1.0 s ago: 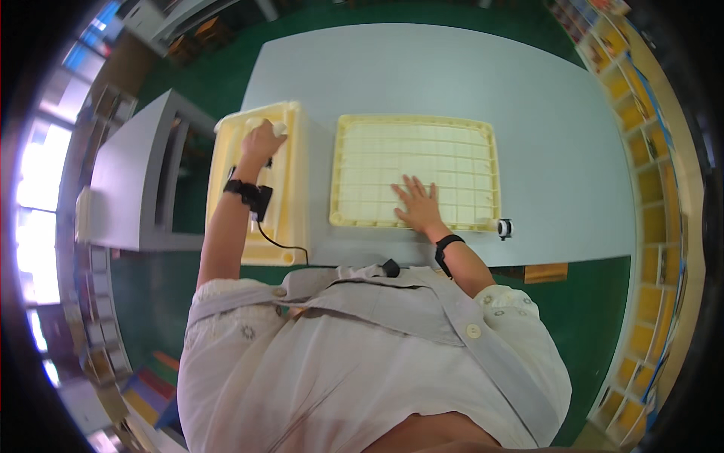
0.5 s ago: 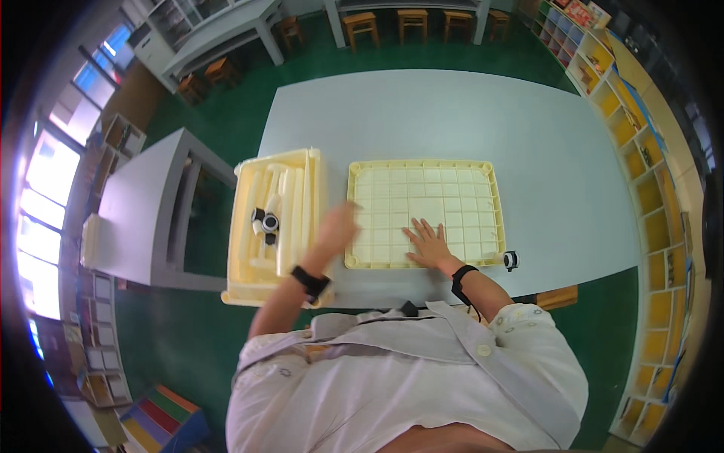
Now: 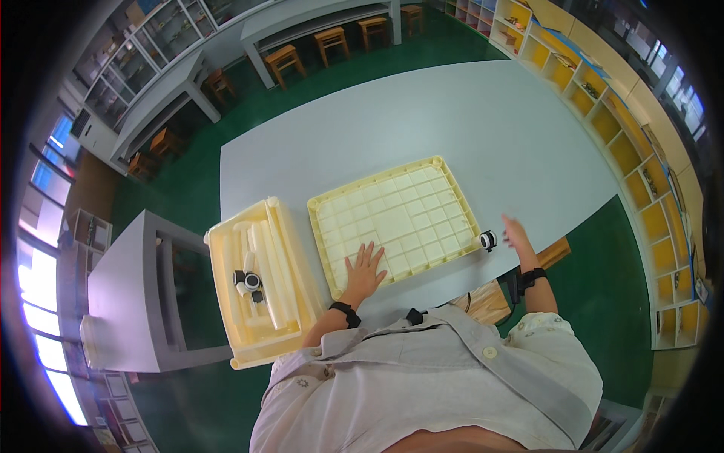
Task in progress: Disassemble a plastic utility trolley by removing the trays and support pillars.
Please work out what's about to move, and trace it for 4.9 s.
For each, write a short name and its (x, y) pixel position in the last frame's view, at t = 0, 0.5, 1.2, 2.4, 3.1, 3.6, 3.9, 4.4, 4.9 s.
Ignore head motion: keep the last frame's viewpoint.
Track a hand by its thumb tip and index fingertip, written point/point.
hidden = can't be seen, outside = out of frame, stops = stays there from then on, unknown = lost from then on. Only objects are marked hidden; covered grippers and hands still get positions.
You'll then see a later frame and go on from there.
right hand: (499, 208)/(502, 216) (480, 228)/(483, 238) (478, 234)/(484, 238) (482, 244)/(483, 240) (485, 243)/(486, 239) (485, 243)/(485, 237) (487, 244)/(487, 237) (475, 237)/(476, 243) (476, 245)/(478, 245)

